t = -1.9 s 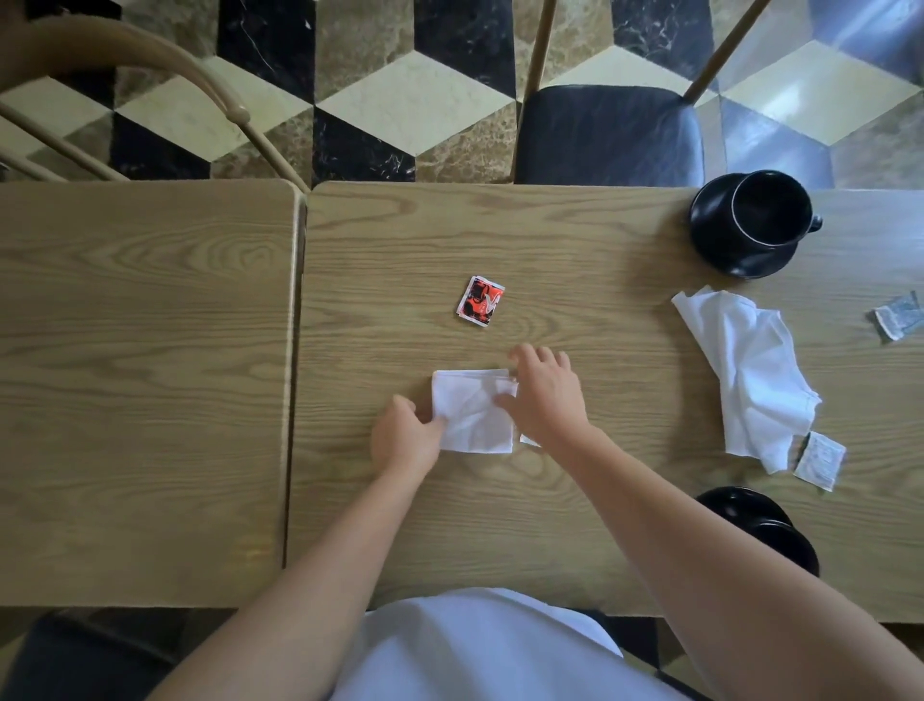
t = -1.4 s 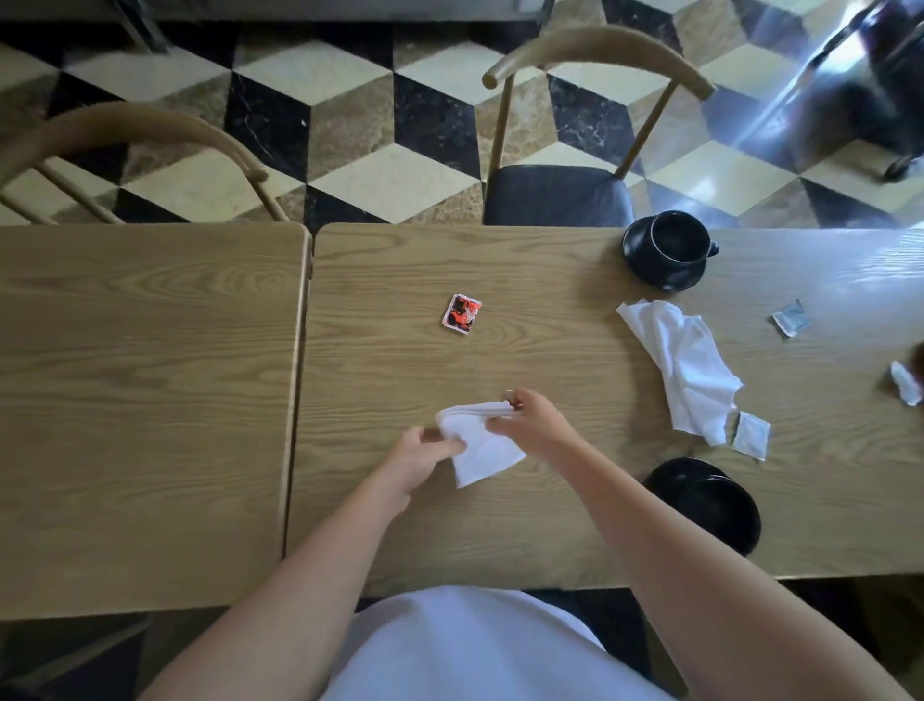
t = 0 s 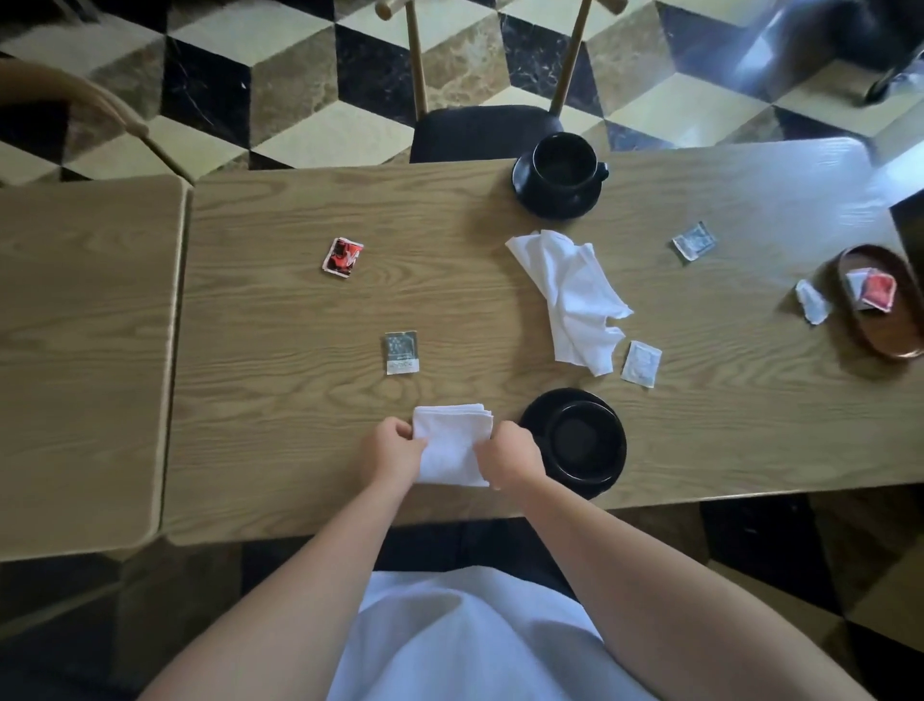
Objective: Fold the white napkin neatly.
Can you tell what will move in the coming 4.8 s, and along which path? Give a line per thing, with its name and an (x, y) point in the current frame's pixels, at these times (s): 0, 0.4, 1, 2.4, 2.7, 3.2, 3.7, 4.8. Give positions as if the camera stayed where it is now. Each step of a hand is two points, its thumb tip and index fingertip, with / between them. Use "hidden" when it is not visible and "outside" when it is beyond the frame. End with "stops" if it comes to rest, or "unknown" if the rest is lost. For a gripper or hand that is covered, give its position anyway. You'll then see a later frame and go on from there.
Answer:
white cloth napkin: (575, 298) (575, 298) (571, 281) (330, 242) (308, 274) outside (278, 308) (296, 238)
left hand: (419, 443)/(416, 444) (417, 426)/(403, 430) (508, 365)/(508, 367) (318, 252)/(342, 256) (249, 280)/(259, 259) outside (207, 373)/(217, 366) (263, 293)/(245, 262)
right hand: (493, 449)/(488, 457) (479, 433)/(493, 430) (558, 322)/(572, 346) (204, 263)/(250, 285) (191, 169)/(168, 176) outside (364, 365)/(364, 365) (239, 217)/(224, 201)

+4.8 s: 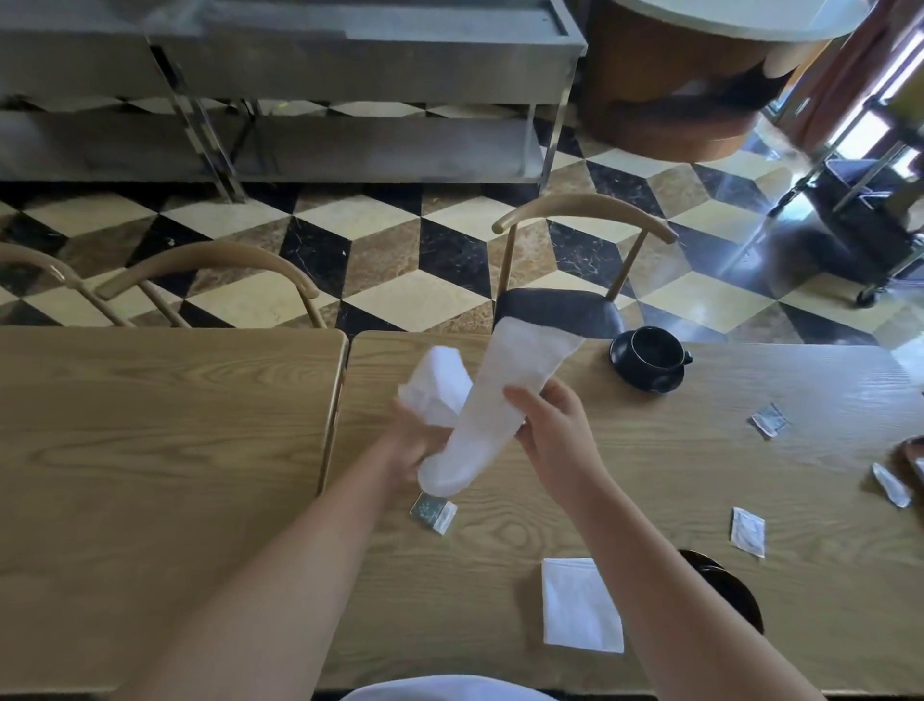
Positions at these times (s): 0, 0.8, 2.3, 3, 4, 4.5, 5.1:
white cloth napkin: (484, 397) (498, 372) (469, 427) (471, 413) (471, 405) (471, 405) (469, 413)
left hand: (462, 440)/(432, 411) (396, 330)/(392, 342) (356, 475)/(362, 472) (376, 366)/(375, 375) (386, 354)/(381, 363) (389, 422)/(397, 431) (404, 427)/(409, 429)
right hand: (506, 393)/(493, 380) (592, 300)/(595, 296) (597, 475)/(602, 471) (563, 369)/(574, 378) (545, 369)/(553, 368) (520, 445)/(513, 441) (527, 375)/(530, 358)

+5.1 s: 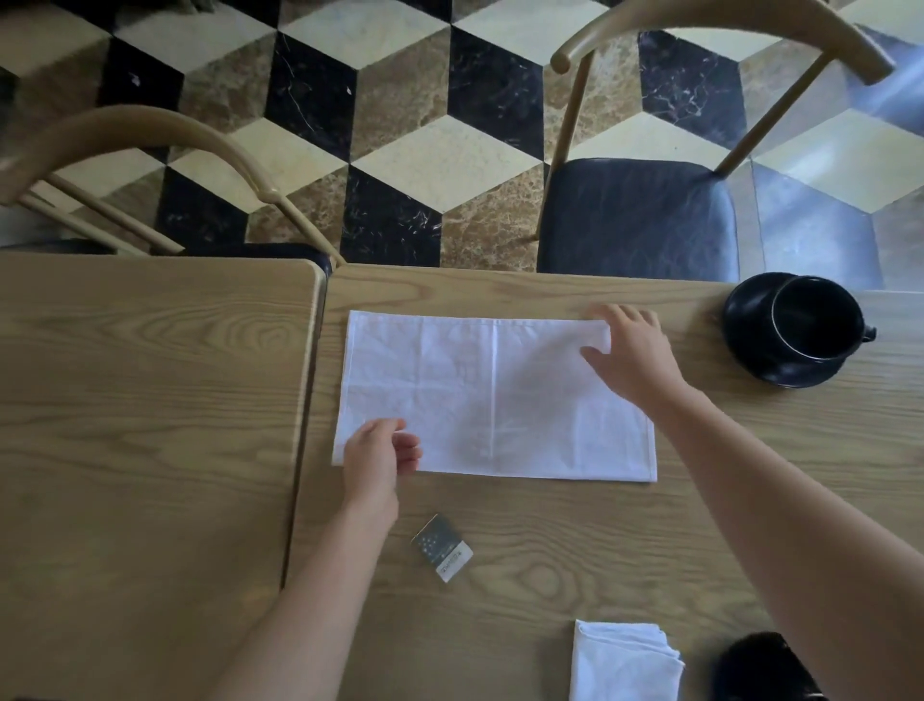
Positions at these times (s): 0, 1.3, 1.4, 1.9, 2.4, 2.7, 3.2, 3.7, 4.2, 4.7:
white cloth napkin: (494, 396) (527, 234) (512, 324) (480, 516) (474, 475) (480, 444) (486, 410) stops
left hand: (398, 430)/(406, 430) (409, 199)/(440, 191) (405, 316)/(426, 304) (412, 656)/(416, 645) (382, 549)/(399, 540) (389, 466)/(394, 455) (409, 354)/(413, 365) (411, 337)/(397, 348) (438, 489)/(441, 474) (390, 472)/(385, 462)
right hand: (584, 352)/(592, 320) (674, 174)/(667, 163) (613, 338)/(605, 322) (558, 671)/(553, 681) (581, 582)/(577, 550) (571, 472)/(565, 457) (558, 353)/(567, 371) (553, 336)/(571, 341) (494, 473)/(483, 471) (571, 463)/(579, 473)

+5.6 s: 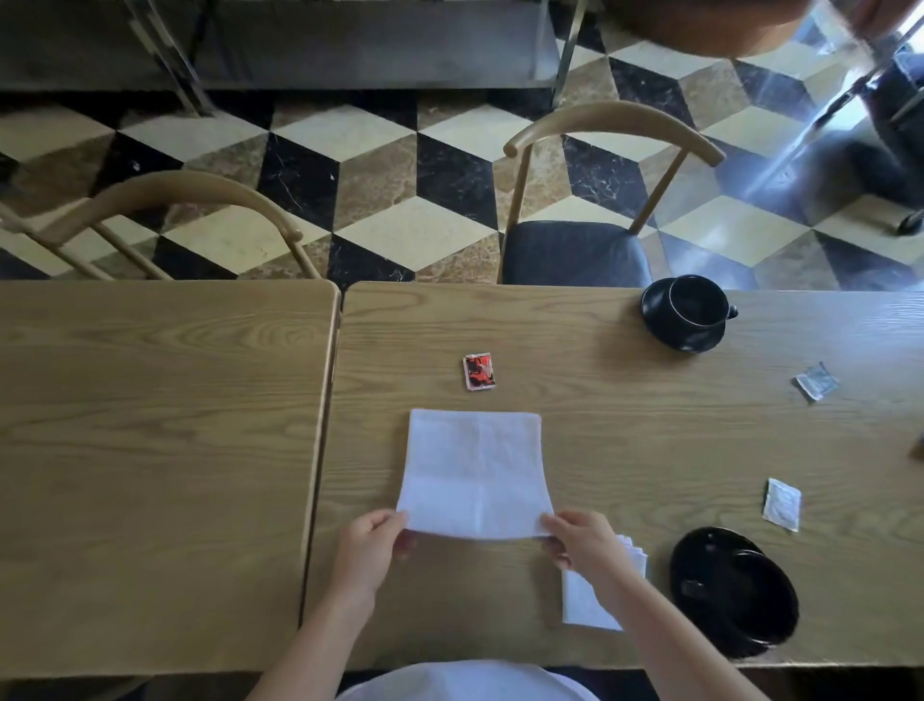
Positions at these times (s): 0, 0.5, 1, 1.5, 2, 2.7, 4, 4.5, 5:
white cloth napkin: (474, 474) (477, 461) (478, 448) (476, 437) (477, 451) (472, 448) (482, 456) (481, 451) (499, 426)
left hand: (405, 516)/(413, 527) (394, 489)/(412, 488) (413, 430)/(415, 434) (463, 472)/(463, 474) (409, 466)/(413, 476) (489, 511)/(484, 525) (447, 491)/(454, 488) (461, 454)/(444, 452) (483, 420)/(485, 419)
right hand: (543, 522)/(541, 535) (553, 485)/(542, 486) (544, 432)/(543, 443) (490, 457)/(486, 459) (516, 474)/(513, 480) (498, 440)/(500, 433) (519, 465)/(509, 479) (503, 452)/(520, 444) (510, 401)/(511, 430)

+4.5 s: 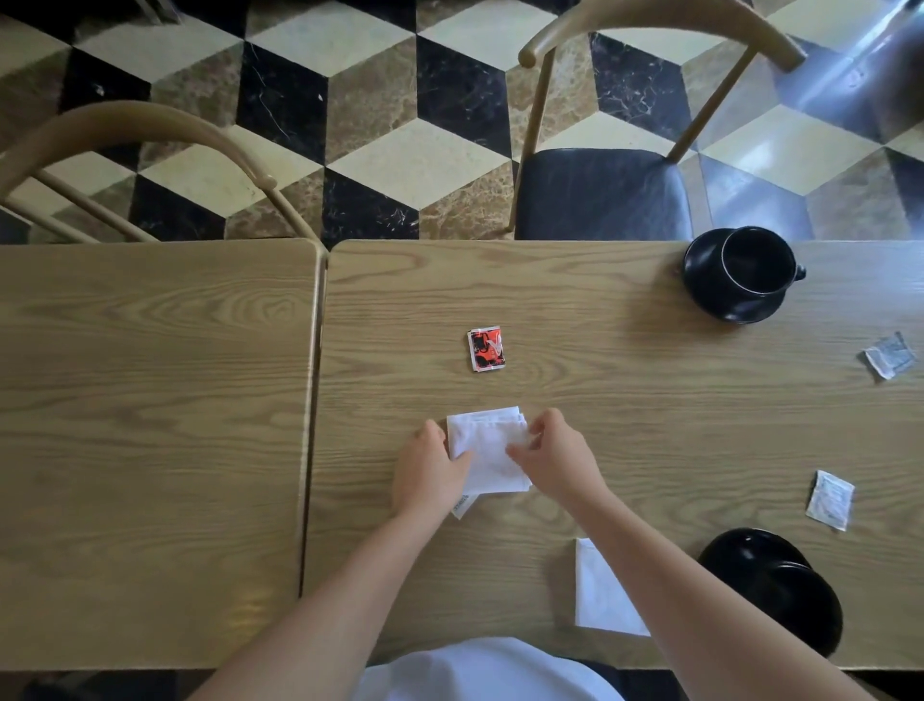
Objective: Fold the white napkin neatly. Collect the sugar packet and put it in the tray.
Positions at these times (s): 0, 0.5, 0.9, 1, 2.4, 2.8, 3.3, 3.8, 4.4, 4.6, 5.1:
white cloth napkin: (488, 451) (508, 424) (559, 451) (583, 466) (879, 324) (818, 288) stops
white sugar packet: (830, 500) (830, 500) (830, 500) (830, 500) (830, 500) (830, 500) (830, 500) (832, 499) (815, 485) (698, 507) (478, 572)
grey-green sugar packet: (463, 506) (463, 506) (463, 506) (463, 506) (463, 506) (463, 506) (463, 506) (463, 506) (463, 506) (463, 506) (453, 490)
left hand: (465, 450)/(445, 448) (490, 420)/(493, 417) (553, 415)/(553, 433) (586, 425)/(563, 457) (888, 361)/(888, 345) (828, 318)/(859, 317) (837, 328)/(835, 329) (831, 484)/(816, 475) (849, 488)/(825, 483) (730, 512)/(726, 505) (482, 577)/(479, 563)
right hand: (513, 449)/(533, 438) (522, 401)/(523, 425) (593, 461)/(577, 464) (622, 472)/(591, 462) outside (869, 282)/(870, 273) (892, 292)/(895, 287) (876, 482)/(874, 484) (842, 478)/(845, 485) (749, 472)/(755, 477) (471, 480)/(487, 477)

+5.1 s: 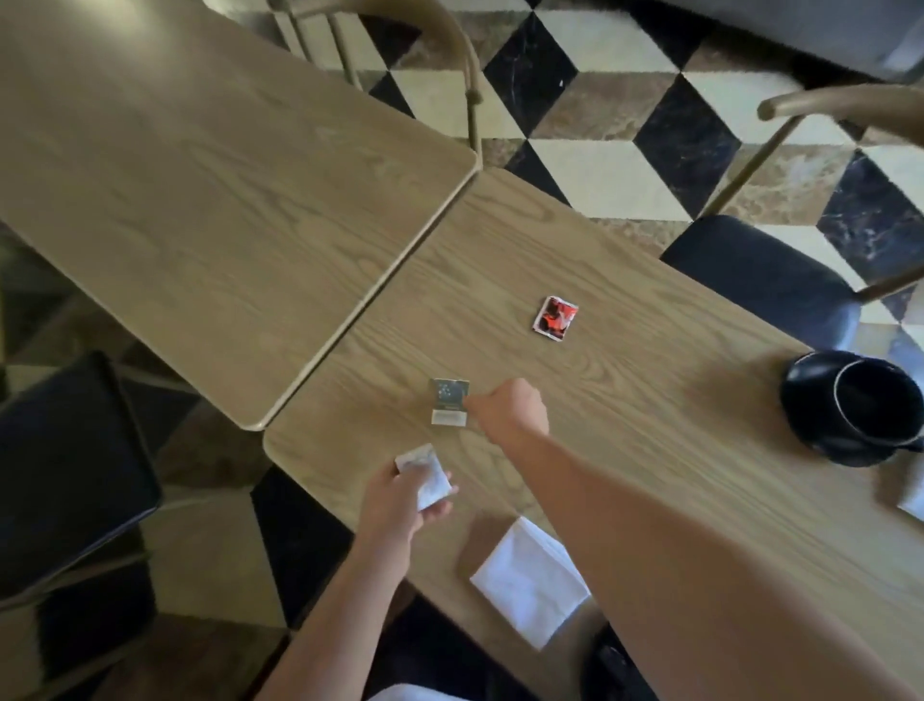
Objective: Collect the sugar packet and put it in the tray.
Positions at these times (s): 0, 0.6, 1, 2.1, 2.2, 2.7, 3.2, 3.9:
white sugar packet: (424, 476) (422, 401) (440, 351) (831, 524) (890, 565) hidden hidden hidden
grey-green sugar packet: (450, 402) (446, 381) (468, 362) hidden hidden hidden hidden hidden
red and black packet: (556, 318) (556, 318) (557, 318) (843, 561) (891, 600) outside outside outside
left hand: (425, 475)/(431, 465) (416, 382)/(441, 385) (461, 358)/(462, 352) (870, 575)/(863, 556) outside outside outside outside
right hand: (470, 401)/(483, 412) (457, 373)/(463, 381) (551, 315)/(553, 336) (904, 592)/(909, 610) outside outside outside outside

